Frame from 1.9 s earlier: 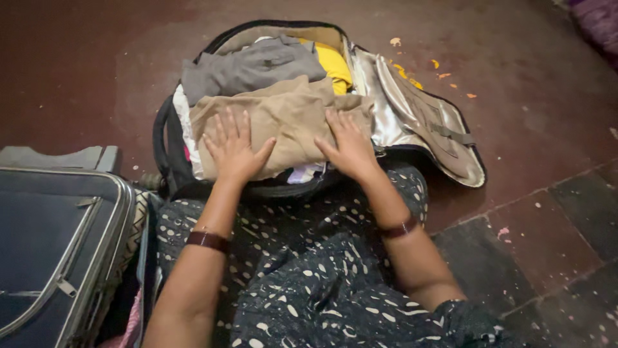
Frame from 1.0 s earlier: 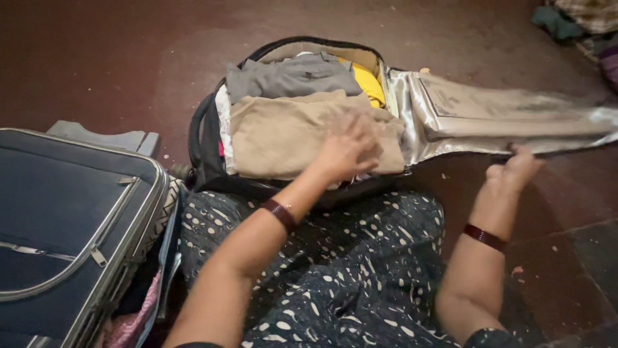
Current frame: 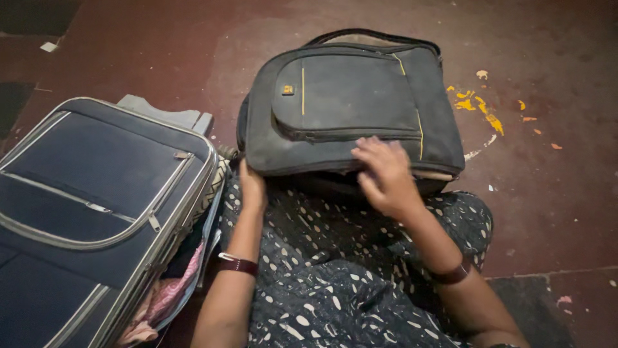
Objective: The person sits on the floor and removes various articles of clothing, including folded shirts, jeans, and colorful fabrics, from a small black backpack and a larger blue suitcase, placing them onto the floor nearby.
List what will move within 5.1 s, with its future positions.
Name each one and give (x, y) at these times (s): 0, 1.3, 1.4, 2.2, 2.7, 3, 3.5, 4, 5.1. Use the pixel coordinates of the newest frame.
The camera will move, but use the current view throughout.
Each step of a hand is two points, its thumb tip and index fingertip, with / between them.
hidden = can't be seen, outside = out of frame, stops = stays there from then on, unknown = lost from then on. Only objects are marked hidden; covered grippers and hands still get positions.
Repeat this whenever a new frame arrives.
black backpack: (348, 111) (372, 112) (387, 112) (567, 201) (596, 229) stops
blue suitcase: (101, 217) (101, 217) (101, 217) (101, 217) (101, 217) (101, 217) (58, 237) (63, 246) (125, 165)
left hand: (256, 164)/(254, 152) (327, 187)/(317, 180) (335, 186)/(325, 179) (442, 214)/(442, 192) (157, 208)/(142, 188) outside outside outside (114, 256)/(121, 253)
right hand: (366, 176)/(359, 150) (481, 161)/(493, 139) (494, 164)/(508, 147) outside (545, 227)/(549, 218) (382, 180)/(379, 164) (222, 153)/(215, 148) (206, 173)/(215, 164) (267, 144)/(260, 141)

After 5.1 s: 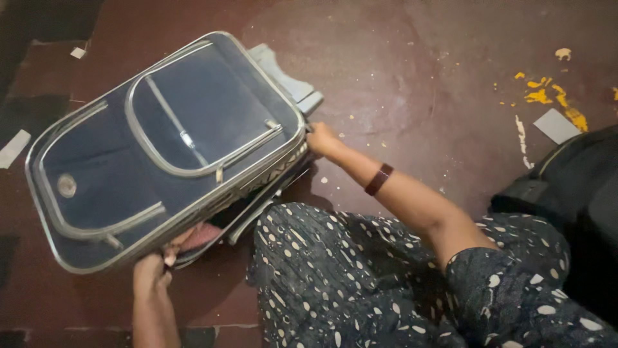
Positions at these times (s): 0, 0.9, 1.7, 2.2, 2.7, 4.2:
blue suitcase: (174, 155) (375, 116) (404, 158) (413, 150) stops
left hand: (164, 241)/(169, 238) (316, 184)/(299, 163) (373, 197)/(360, 161) (387, 224)/(390, 189) (403, 208)/(405, 202) (417, 220)/(420, 210)
right hand: (310, 136)/(302, 133) (489, 173)/(488, 172) (569, 33)/outside (440, 86)/(449, 61) (429, 129)/(436, 110) (429, 170)/(434, 165)

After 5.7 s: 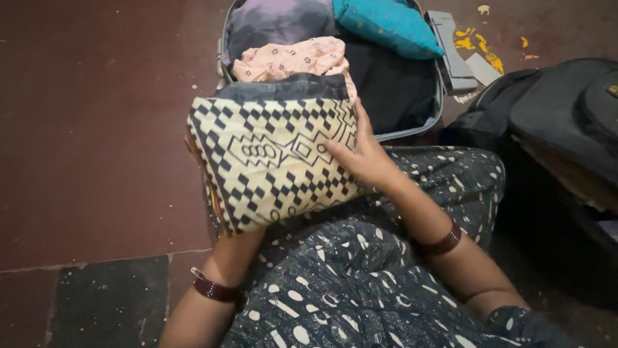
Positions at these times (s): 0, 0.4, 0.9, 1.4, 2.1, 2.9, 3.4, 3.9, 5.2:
cream and black patterned cloth: (275, 157) (252, 186) (139, 166) (180, 150) (138, 169) stops
teal folded garment: (386, 26) (386, 26) (386, 26) (387, 38) (308, 90) (362, 95) (138, 157) (159, 135) (185, 102)
peach floral garment: (293, 61) (293, 61) (293, 61) (293, 61) (293, 61) (293, 61) (293, 61) (296, 86) (301, 81)
left hand: (241, 147)/(277, 140) (184, 198)/(212, 191) (133, 196)/(138, 190) (173, 173)/(155, 174) (244, 125)/(282, 117) (235, 173)/(233, 145) (100, 201)/(111, 189) (125, 172)/(121, 166) (233, 132)/(195, 116)
right hand: (324, 141)/(344, 103) (292, 152)/(296, 131) (239, 158)/(226, 131) (384, 72)/(399, 31) (313, 175)/(307, 124) (326, 118)/(319, 111) (261, 147)/(247, 119) (313, 117)/(332, 84) (293, 128)/(293, 74)

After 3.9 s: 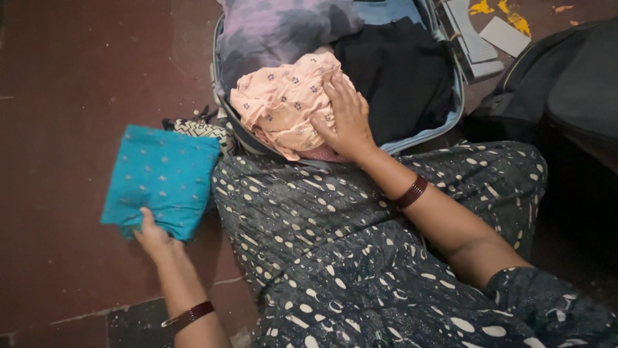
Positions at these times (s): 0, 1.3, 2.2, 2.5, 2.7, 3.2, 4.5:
peach floral garment: (288, 104) (293, 99) (269, 201) (262, 202) (226, 195) (183, 171) (173, 179)
left hand: (143, 208)/(139, 201) (238, 149)/(198, 140) (218, 221)/(238, 190) (255, 220)/(268, 206) (208, 204)/(219, 190) (164, 177)/(144, 187) (193, 104)/(198, 113)
right hand: (314, 122)/(328, 85) (296, 137)/(287, 83) (279, 202)/(264, 168) (279, 242)/(254, 212) (270, 235)/(241, 207) (336, 143)/(338, 109) (332, 151)/(337, 111)

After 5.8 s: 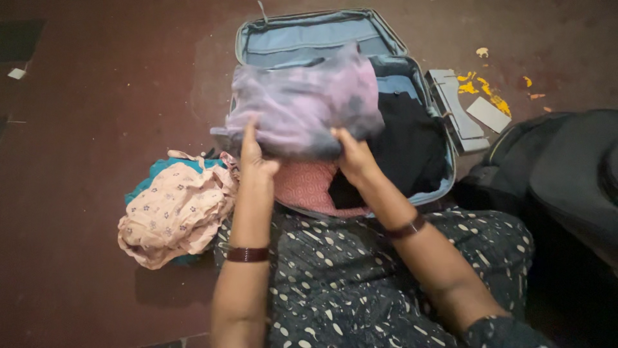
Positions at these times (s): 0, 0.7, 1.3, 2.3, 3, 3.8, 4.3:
purple and grey tie-dye garment: (301, 108) (284, 207) (285, 271) (150, 340) outside stops
black folded garment: (401, 150) (401, 150) (401, 150) (401, 150) (401, 150) (377, 147) (329, 230)
left hand: (253, 118)/(267, 119) (239, 221)/(238, 212) (271, 253)/(254, 204) (123, 346)/(119, 329) (227, 242)/(204, 220) (348, 155)/(354, 155) (281, 257)/(284, 252)
right hand: (335, 131)/(330, 125) (337, 191)/(330, 177) (334, 260)/(318, 243) (175, 277)/(175, 241) (364, 165)/(361, 160) (356, 208)/(345, 217) (388, 172)/(363, 175)

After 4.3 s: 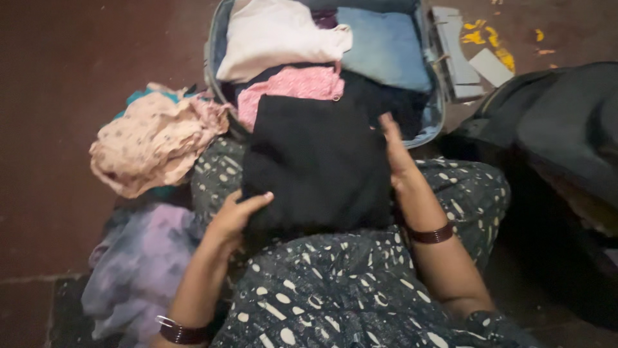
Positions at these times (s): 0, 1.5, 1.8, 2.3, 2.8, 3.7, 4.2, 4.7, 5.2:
black folded garment: (317, 166) (138, 267) (92, 284) stops
pink patterned garment: (288, 87) (288, 87) (288, 87) (278, 108) (263, 117) (160, 251) (155, 257) stops
white folded garment: (278, 39) (278, 39) (278, 39) (278, 39) (278, 39) (278, 39) (278, 39) (282, 41) (295, 97)
left hand: (267, 197)/(271, 194) (131, 305)/(67, 319) (230, 177)/(218, 155) (291, 163)/(265, 131) (260, 152)/(204, 129) (154, 262)/(113, 248) (216, 183)/(199, 162) (312, 175)/(307, 155) (236, 131)/(254, 125)
right hand: (382, 119)/(355, 124) (193, 215)/(164, 204) (281, 112)/(305, 73) (287, 139)/(295, 111) (291, 143)/(290, 99) (180, 226)/(161, 195) (276, 102)/(273, 98) (298, 36)/(289, 54) (327, 113)/(322, 112)

